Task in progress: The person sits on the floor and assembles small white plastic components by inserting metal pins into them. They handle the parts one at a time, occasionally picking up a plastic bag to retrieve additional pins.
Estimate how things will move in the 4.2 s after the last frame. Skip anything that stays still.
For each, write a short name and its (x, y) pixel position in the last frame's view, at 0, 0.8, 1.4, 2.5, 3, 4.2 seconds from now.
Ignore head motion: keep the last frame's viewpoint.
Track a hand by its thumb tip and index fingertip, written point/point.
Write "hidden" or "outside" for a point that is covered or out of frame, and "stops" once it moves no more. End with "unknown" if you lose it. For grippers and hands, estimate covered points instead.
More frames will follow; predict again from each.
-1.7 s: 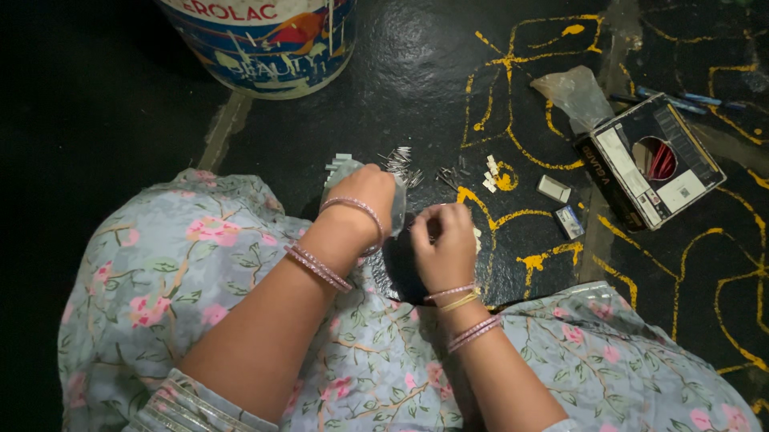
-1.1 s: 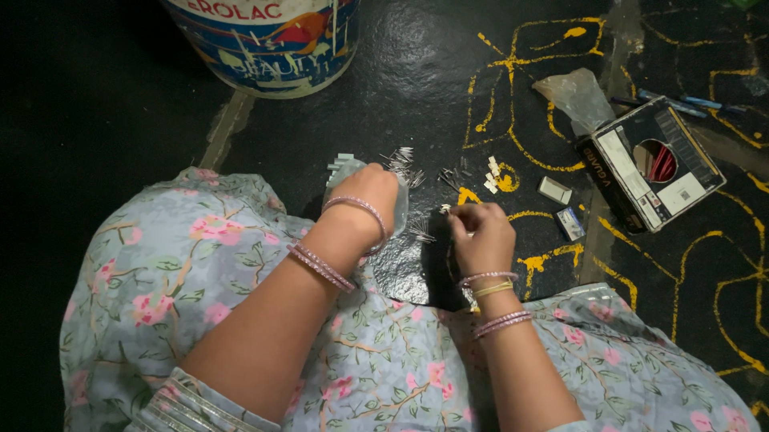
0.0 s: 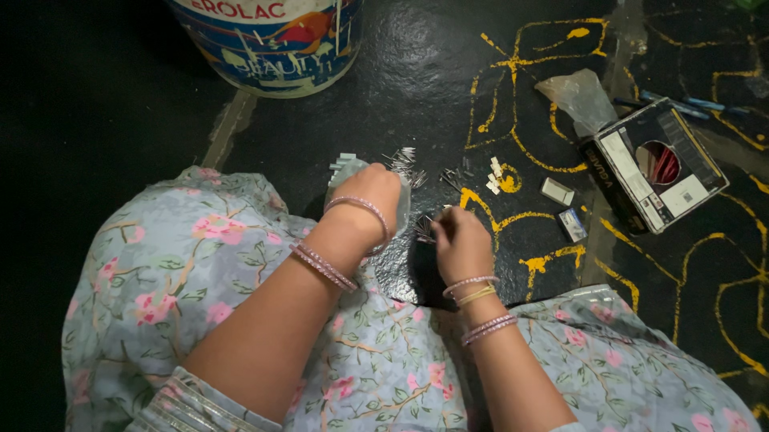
right hand: (435, 225)/(440, 222) (453, 217)/(455, 210) (424, 236)/(421, 225) (429, 220)/(435, 216) (446, 213)/(448, 206) (439, 243)/(444, 241)

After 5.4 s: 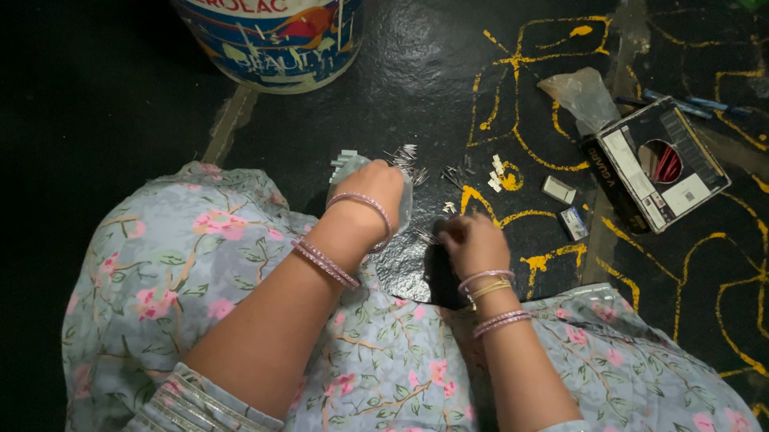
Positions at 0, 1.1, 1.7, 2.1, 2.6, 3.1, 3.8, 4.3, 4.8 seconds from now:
right hand: (442, 236)/(448, 229) (437, 223)/(443, 219) (450, 215)/(451, 208) (448, 237)/(449, 235) (441, 241)/(445, 237) (429, 214)/(434, 210) (442, 228)/(447, 222) (431, 243)/(436, 239) (435, 241)/(442, 237)

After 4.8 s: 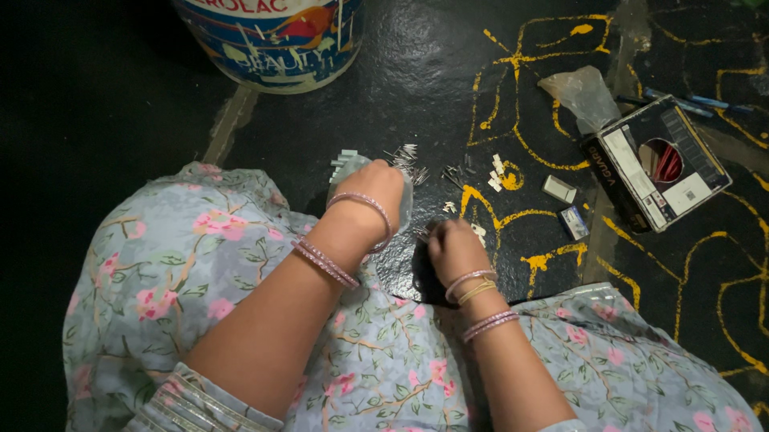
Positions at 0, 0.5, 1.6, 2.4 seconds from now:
right hand: (434, 240)/(442, 236) (429, 223)/(433, 222) (433, 241)/(440, 241) (442, 211)/(446, 211)

